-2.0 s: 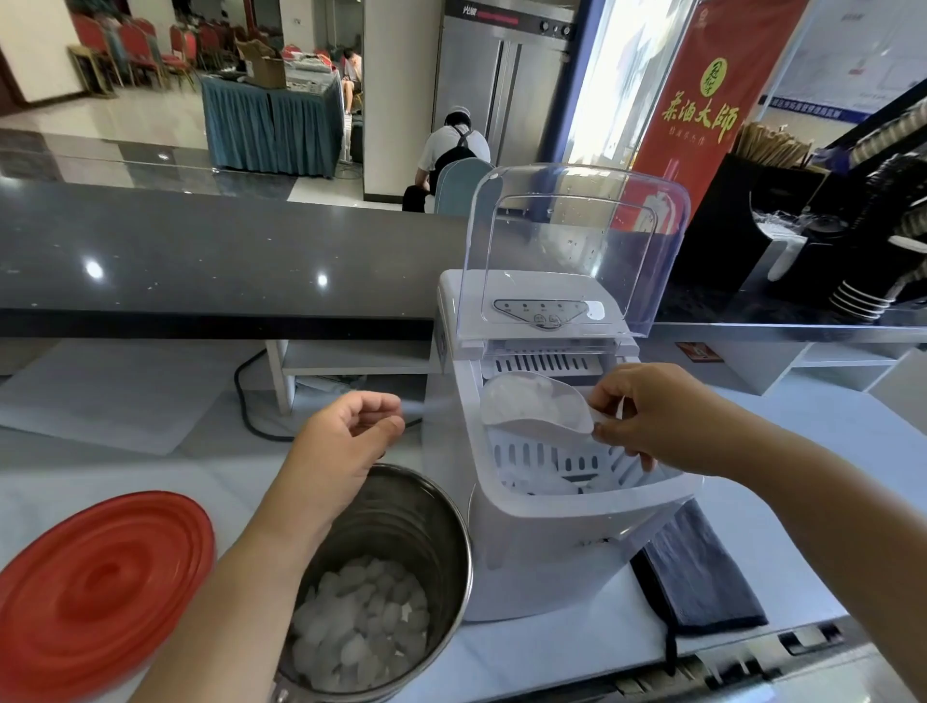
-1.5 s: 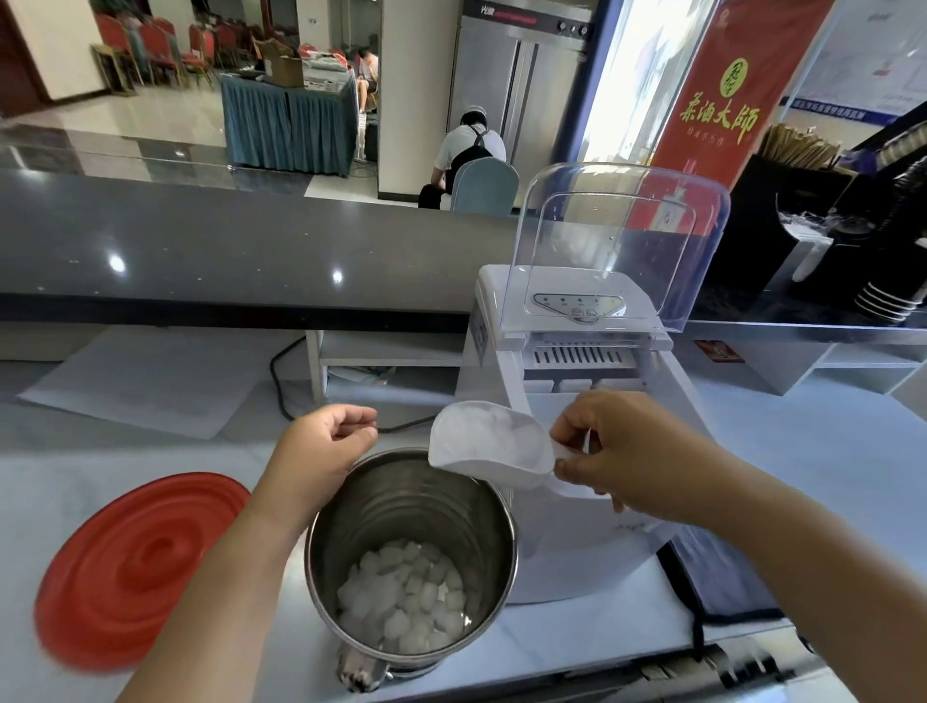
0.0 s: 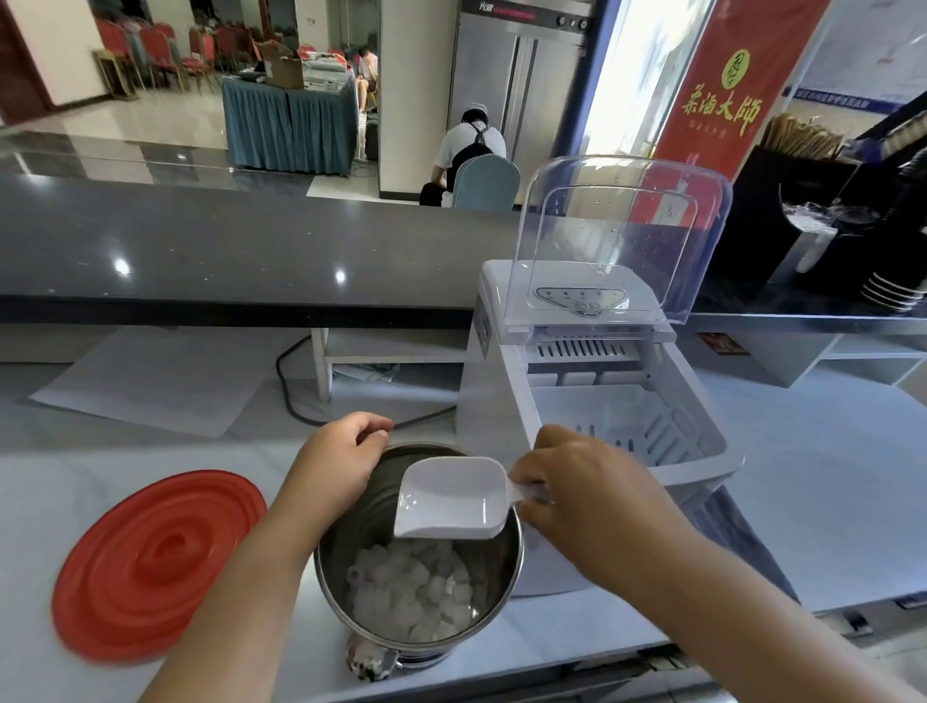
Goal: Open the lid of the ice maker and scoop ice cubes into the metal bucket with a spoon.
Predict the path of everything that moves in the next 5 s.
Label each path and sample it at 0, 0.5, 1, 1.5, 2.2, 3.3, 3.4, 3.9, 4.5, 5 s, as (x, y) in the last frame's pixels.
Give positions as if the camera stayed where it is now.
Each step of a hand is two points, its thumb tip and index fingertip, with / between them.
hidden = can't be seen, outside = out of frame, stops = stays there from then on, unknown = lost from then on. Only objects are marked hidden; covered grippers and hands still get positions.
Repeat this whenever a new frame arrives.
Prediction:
white plastic ice scoop: (456, 497) (628, 391) (690, 409) (643, 435) (601, 446) (575, 448) (573, 445) (585, 420) (578, 394) (486, 478)
left hand: (381, 430)/(394, 420) (471, 405)/(474, 391) (547, 402)/(523, 367) (543, 402)/(518, 363) (542, 403)/(518, 360) (540, 401)/(511, 360) (538, 402)/(508, 361) (505, 394)/(501, 368) (441, 414)/(452, 400) (389, 450)/(398, 437)
right hand: (508, 487)/(510, 487) (676, 377)/(662, 366) (685, 369)/(657, 367) (666, 411)/(644, 395) (647, 427)/(634, 420) (617, 451)/(622, 441) (615, 447)/(621, 438) (631, 432)/(635, 426) (631, 414)/(629, 400) (540, 493)/(539, 475)

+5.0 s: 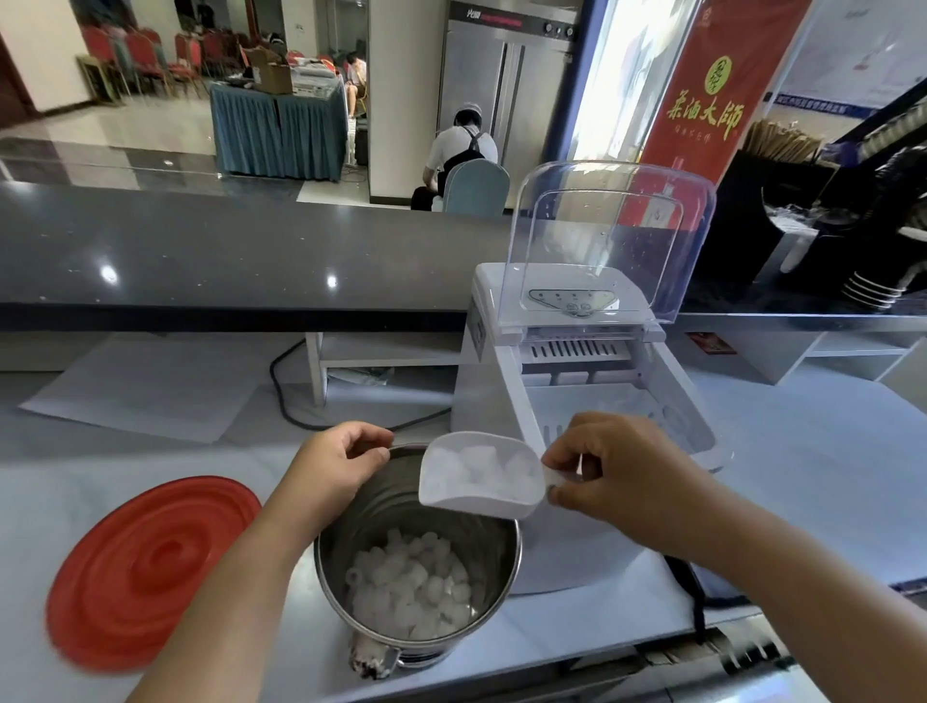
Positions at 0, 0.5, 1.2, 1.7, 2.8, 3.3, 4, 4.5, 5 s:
white plastic ice scoop: (484, 475) (423, 545) (458, 490) (620, 393) (650, 435) (592, 454) (572, 447) (571, 421) (582, 400)
left hand: (387, 451)/(396, 438) (367, 448)/(393, 442) (381, 441)/(400, 437) (467, 421)/(476, 406) (533, 406)/(516, 374) (533, 405)/(515, 375) (531, 405)/(517, 373) (530, 407)/(519, 377) (488, 399)/(491, 384)
right hand: (537, 489)/(536, 471) (481, 535)/(466, 532) (512, 488)/(507, 480) (674, 391)/(666, 380) (664, 404)/(636, 407) (638, 442)/(629, 442) (611, 447)/(608, 437) (619, 432)/(628, 429) (632, 412)/(633, 408)

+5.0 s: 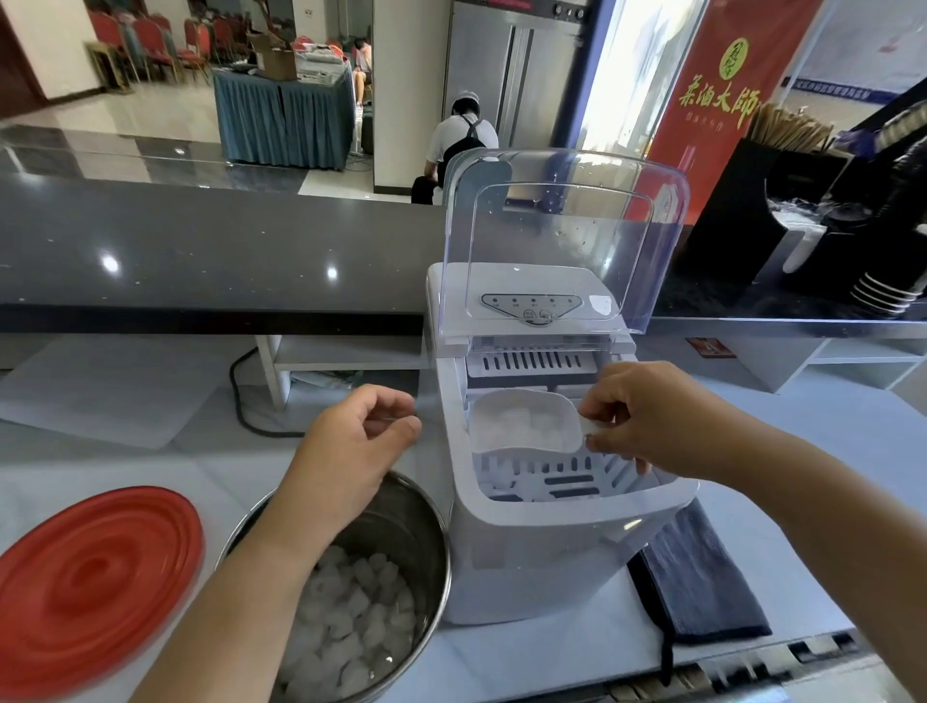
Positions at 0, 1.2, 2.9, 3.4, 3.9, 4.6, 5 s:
white plastic ice scoop: (527, 423) (314, 587) (605, 439) (608, 454) (565, 460) (514, 474) (512, 470)
left hand: (416, 422)/(420, 405) (222, 441)/(232, 433) (480, 401)/(455, 344) (486, 397)/(461, 336) (488, 399)/(464, 339) stops
right hand: (582, 440)/(584, 434) (386, 574)/(381, 576) (601, 413)/(570, 400) (618, 410)/(604, 431) (606, 425)/(595, 437) (563, 457)/(574, 451) (560, 465)/(575, 453)

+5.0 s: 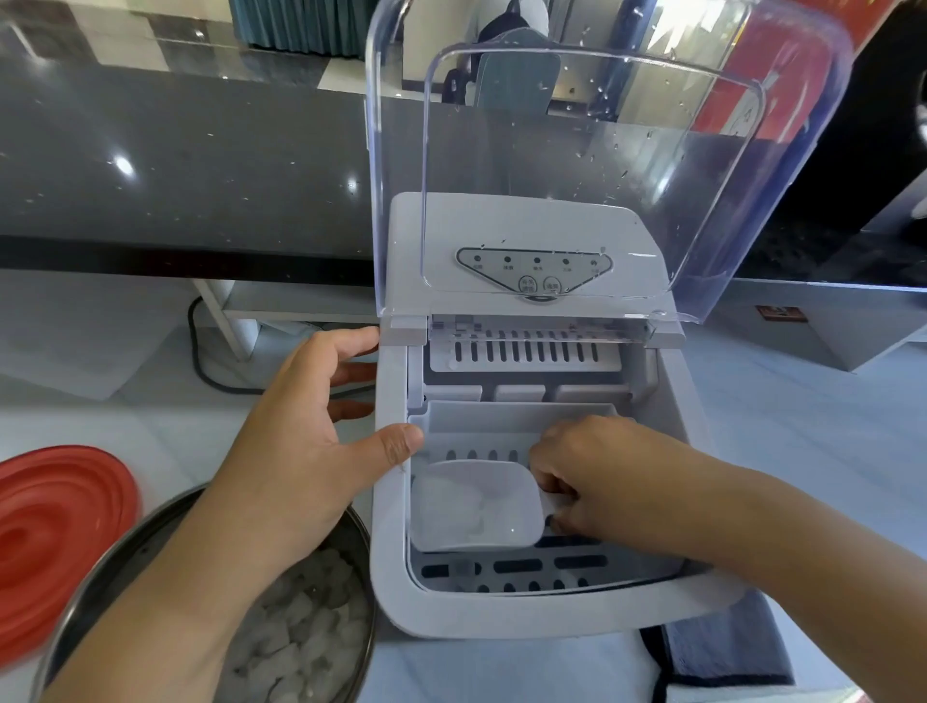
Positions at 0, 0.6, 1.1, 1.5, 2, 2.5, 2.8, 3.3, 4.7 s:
white plastic ice scoop: (481, 504) (498, 471) (414, 497) (181, 664) (187, 656) (392, 513) (548, 464) (594, 488) (514, 528)
left hand: (433, 431)/(399, 342) (409, 415)/(394, 343) (190, 435)/(206, 412) (43, 483)/(60, 464) (0, 509)/(10, 492) (203, 488)/(209, 468) (332, 471)/(333, 437) (401, 428)/(386, 353) (402, 442)/(393, 353)
right hand: (550, 500)/(571, 496) (569, 481)/(596, 477) (499, 558)/(515, 547) (263, 674)/outside (255, 646)/(267, 621) (483, 548)/(475, 536) (621, 471)/(609, 446) (634, 456)/(597, 444) (577, 488)/(546, 483)

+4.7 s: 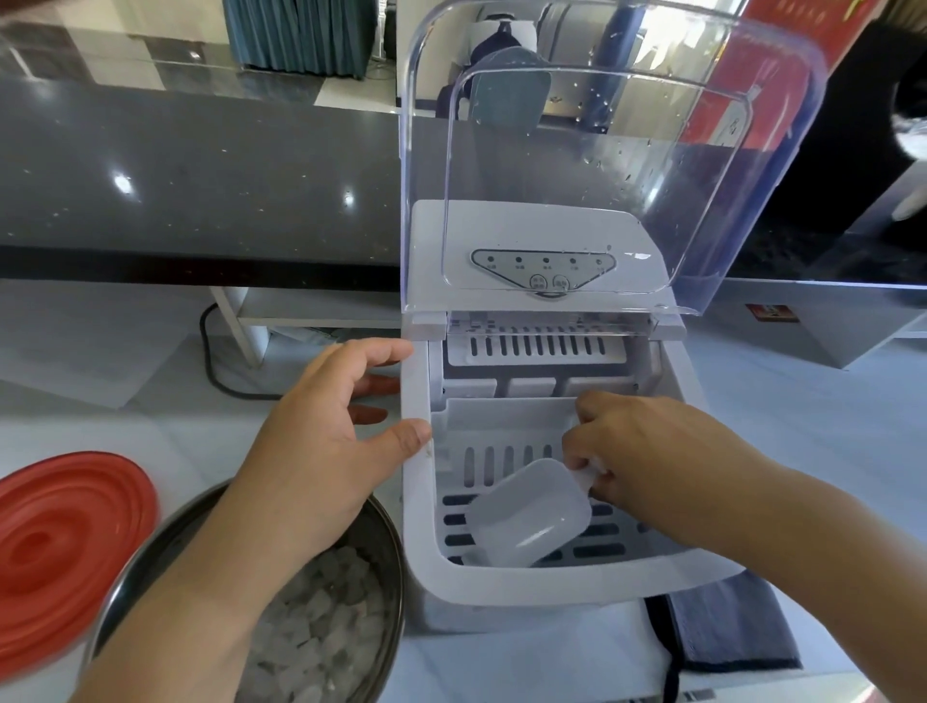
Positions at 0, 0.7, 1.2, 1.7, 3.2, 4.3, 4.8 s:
white plastic ice scoop: (532, 512) (504, 516) (515, 488) (393, 548) (196, 634) outside outside
metal bucket: (252, 606) (252, 606) (252, 606) (252, 606) (252, 606) (315, 593) (334, 578)
left hand: (428, 426)/(418, 344) (413, 439)/(418, 368) (348, 449)/(384, 417) (221, 464)/(262, 442) outside (119, 560)/(112, 563) (149, 540)/(153, 542)
right hand: (589, 472)/(560, 468) (570, 509)/(572, 501) (601, 504)/(619, 489) (533, 539)/(544, 527) (311, 585)/(305, 587) (280, 609)/(258, 622) (364, 648)/(339, 660)

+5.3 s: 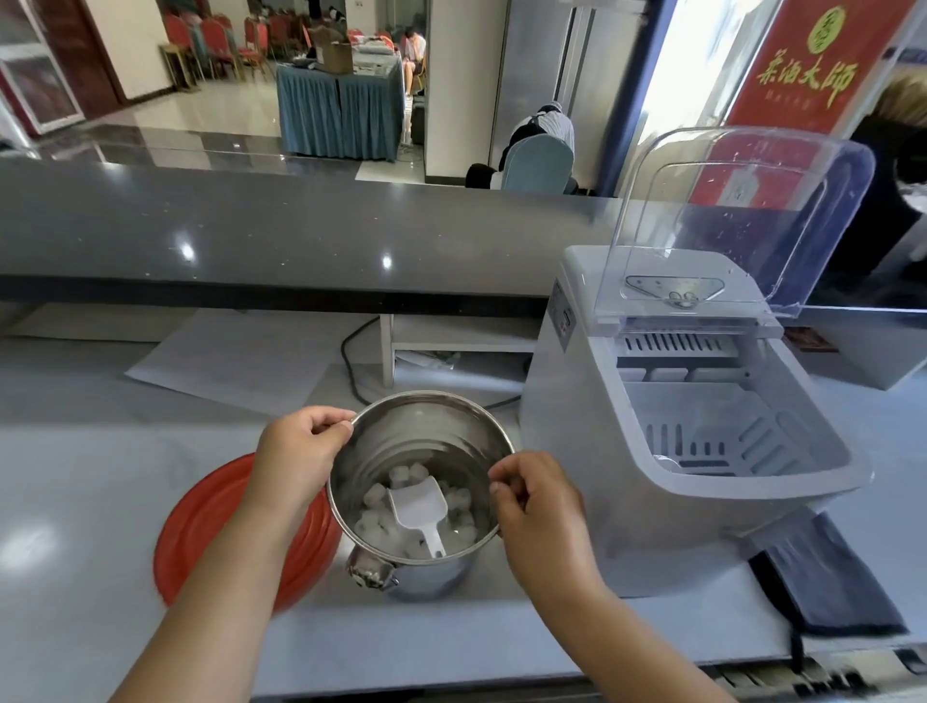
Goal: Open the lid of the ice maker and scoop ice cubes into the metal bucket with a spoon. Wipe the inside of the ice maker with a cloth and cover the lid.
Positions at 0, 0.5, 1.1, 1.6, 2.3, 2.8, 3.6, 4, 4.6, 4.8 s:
metal bucket: (422, 488) (390, 463) (364, 473) stops
gray and yellow cloth: (826, 577) (826, 577) (826, 577) (826, 577) (811, 543) (813, 543) (891, 554) outside outside outside
left hand: (348, 424)/(359, 420) (321, 396)/(327, 394) (571, 389)/(573, 395) outside (836, 626)/(816, 583) (840, 586)/(827, 580) outside outside outside outside
right hand: (498, 486)/(489, 485) (450, 453)/(441, 453) (605, 441)/(610, 443) outside (866, 596)/(844, 576) (863, 624)/(834, 575) outside outside outside outside

